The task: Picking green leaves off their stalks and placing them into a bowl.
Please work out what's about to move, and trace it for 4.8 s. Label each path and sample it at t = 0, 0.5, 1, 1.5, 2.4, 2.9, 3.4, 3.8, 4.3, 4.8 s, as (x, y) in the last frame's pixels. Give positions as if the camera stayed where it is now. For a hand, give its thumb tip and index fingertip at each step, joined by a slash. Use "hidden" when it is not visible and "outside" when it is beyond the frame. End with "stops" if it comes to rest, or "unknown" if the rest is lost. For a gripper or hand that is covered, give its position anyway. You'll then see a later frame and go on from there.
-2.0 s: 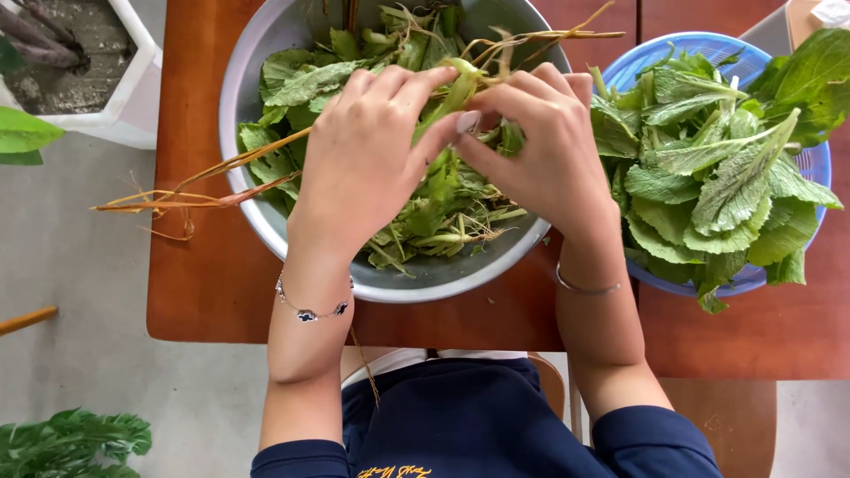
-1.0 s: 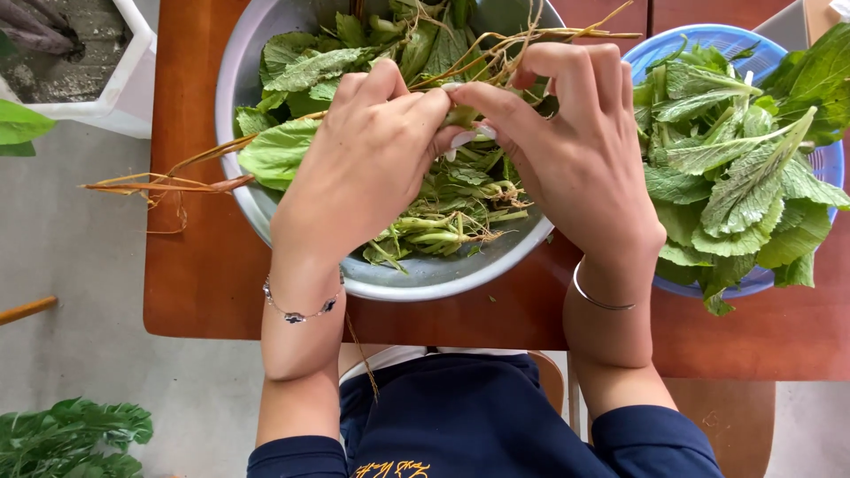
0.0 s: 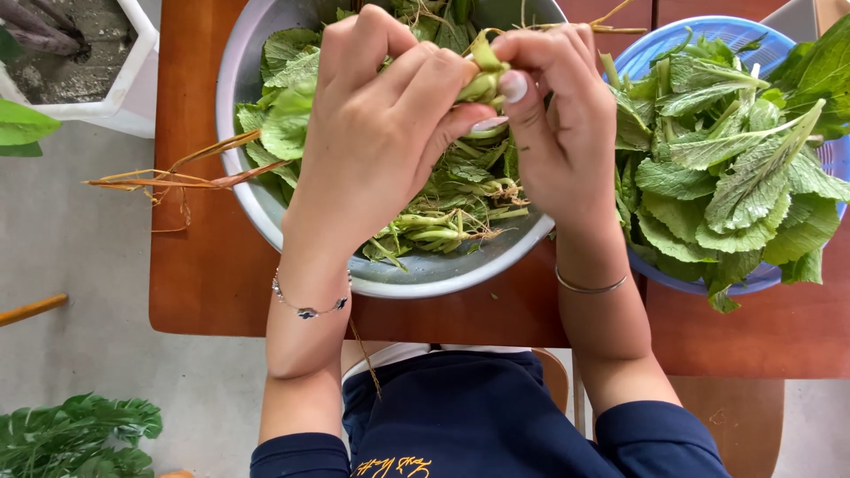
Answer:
leafy mustard green plant: (475, 80) (360, 65) (325, 62) (365, 151) (358, 117) (344, 152) (469, 155) (785, 154) (769, 143) (769, 143)
small sprig with pale leaf: hidden hidden hidden hidden (437, 110) (463, 149) (498, 180) (517, 197) (523, 191) (539, 178)
left hand: (489, 116)/(457, 90) (455, 124)/(432, 103) (462, 150)/(453, 130) (447, 173)/(438, 143) (391, 108)/(396, 74) (385, 46)/(392, 62) (470, 127)/(500, 72) (434, 124)/(432, 12) (473, 195)/(475, 114) (508, 204)/(505, 147)
right hand: (499, 69)/(503, 62) (497, 104)/(491, 89) (506, 127)/(492, 136) (476, 142)/(475, 131) (509, 112)/(530, 98) (482, 134)/(499, 87) (477, 176)/(486, 144) outside (551, 212)/(546, 163) (553, 170)/(548, 150)

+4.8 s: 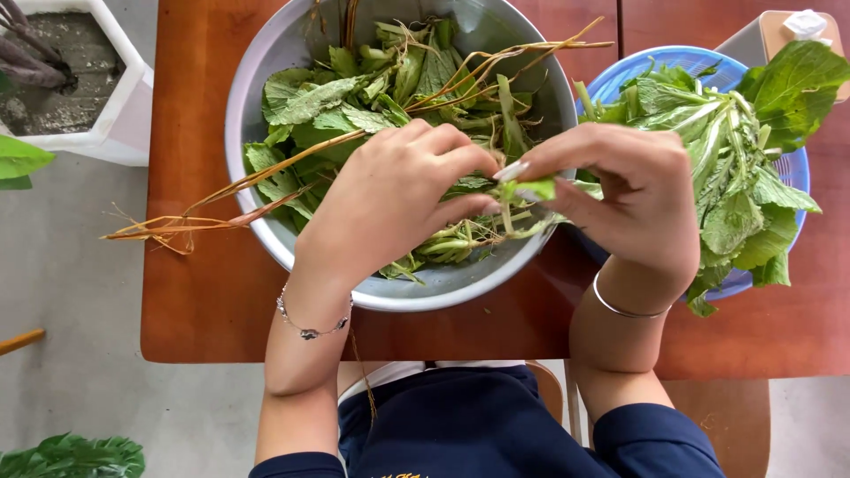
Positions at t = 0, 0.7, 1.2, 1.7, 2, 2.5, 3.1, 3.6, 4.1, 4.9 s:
small sprig with pale leaf: (523, 191) (485, 127) (455, 93) (322, 74) (276, 142) (220, 128) (250, 132) stops
single long green leaf: hidden (593, 188) (598, 162) (664, 181) (663, 182) (628, 155) stops
narrow ragged green leaf: (511, 122) (511, 122) (511, 122) (511, 122) (511, 122) (501, 144) (418, 163) (410, 176) stops
trimmed stalk with roots: hidden hidden hidden (440, 246) (440, 246) (440, 246) (440, 246) (428, 240) (433, 173) hidden
left hand: (496, 216)/(491, 163) (498, 179)/(475, 173) (477, 133)/(456, 137) (281, 93)/(288, 102) (279, 72)/(256, 126) (390, 129)/(348, 137) (363, 129)/(324, 113) (383, 144)/(351, 118) (435, 184)/(418, 143) (351, 134)/(298, 64)
right hand: (535, 183)/(531, 165) (566, 202)/(558, 161) (586, 191)/(590, 135) (663, 133)/(656, 118) (656, 143)/(667, 117) (489, 147)/(519, 119) (430, 153)/(451, 140) (428, 251)/(438, 224) (445, 194)/(460, 171) (464, 236)/(456, 211)

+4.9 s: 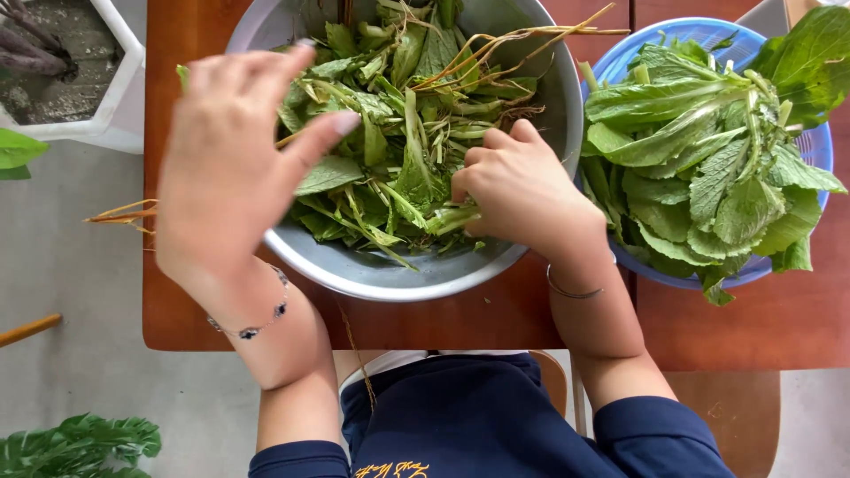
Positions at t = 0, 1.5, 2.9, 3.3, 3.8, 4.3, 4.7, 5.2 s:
thick-stemmed mustard green plant: (452, 218) (475, 181) (452, 93) (459, 138) (483, 201) (484, 235) (480, 257) (495, 168)
left hand: (352, 118)/(295, 42) (478, 216)/(473, 164) (471, 124)/(439, 97) (467, 166)/(450, 130) (480, 221)/(473, 194) (471, 257)/(487, 235) (455, 271)/(483, 252) (484, 208)/(494, 174)
right hand: (471, 225)/(464, 199) (531, 161)/(532, 144) (500, 162)/(532, 103) (474, 150)/(488, 118) (510, 214)/(500, 178) (539, 239)/(510, 218) (536, 242)/(507, 239) (562, 147)/(529, 155)

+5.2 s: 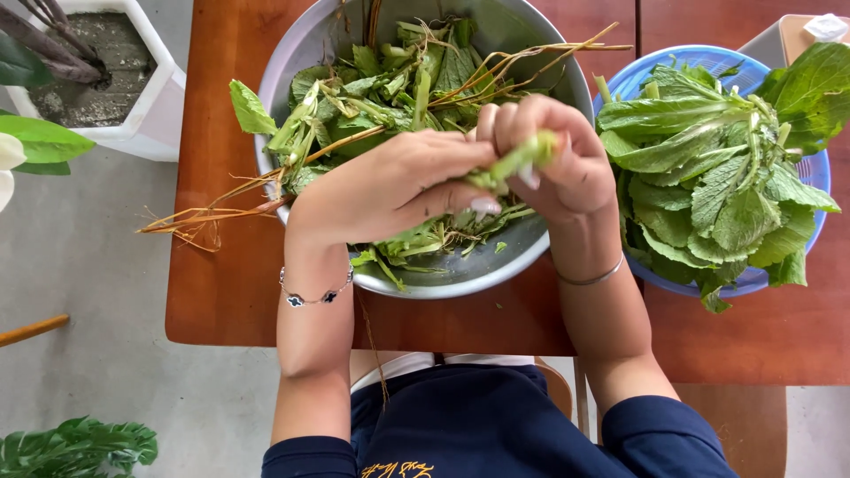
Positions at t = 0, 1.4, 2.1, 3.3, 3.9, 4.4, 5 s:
thick-stemmed mustard green plant: (494, 175) (465, 153) (630, 147) (695, 173) stops
slender mustard green plant: hidden hidden hidden hidden (458, 183) (486, 168) (487, 127)
left hand: (487, 216)/(497, 186) (446, 117)/(480, 76) (499, 147)/(467, 43) (451, 140)/(463, 104) (447, 140)/(454, 95) (462, 150)/(460, 99) (509, 152)/(490, 71)
right hand: (559, 161)/(529, 168) (447, 163)/(464, 120) (655, 127)/(664, 97) (472, 207)/(460, 178) (467, 202)/(461, 179) (529, 180)/(524, 178) (551, 157)/(568, 130)

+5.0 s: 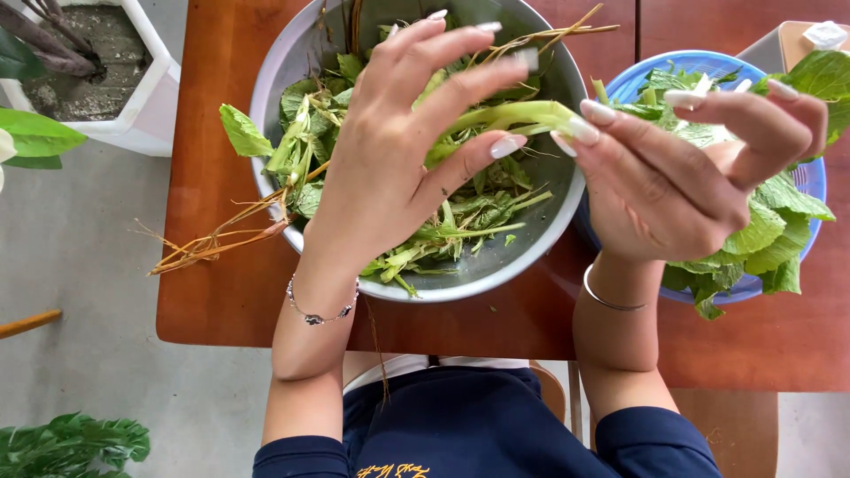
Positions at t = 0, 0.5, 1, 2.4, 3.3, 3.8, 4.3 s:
slender mustard green plant: (491, 119) (498, 118) (500, 197) (495, 139) (427, 189) (433, 167) (440, 147)
left hand: (514, 145)/(495, 62) (484, 124)/(478, 104) (460, 193)/(479, 185) (484, 141)/(466, 133) (448, 165)/(443, 150) (441, 226)/(434, 130) (391, 168)/(380, 121)
right hand: (556, 150)/(573, 122) (514, 133)/(522, 83) (511, 210)/(512, 188) (594, 106)/(566, 163) (404, 215)/(425, 146) unknown

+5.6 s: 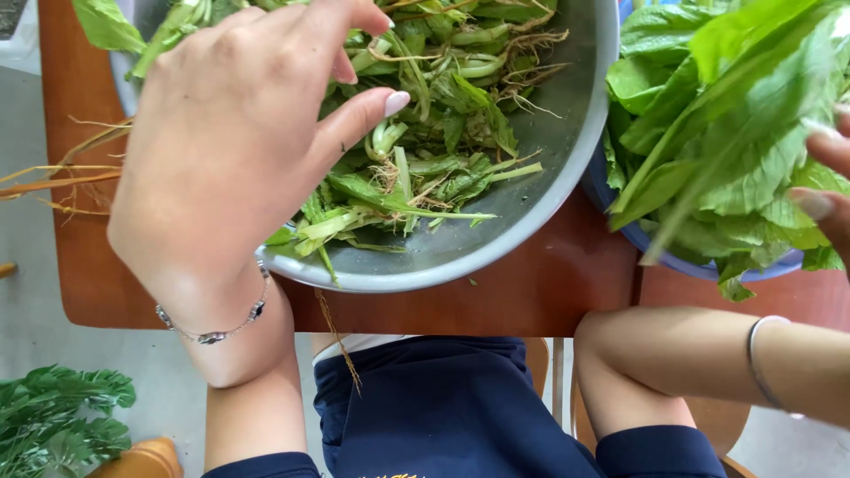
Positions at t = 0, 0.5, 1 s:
left hand: (385, 96)/(358, 36) (393, 106)/(371, 28) (396, 101)/(371, 23)

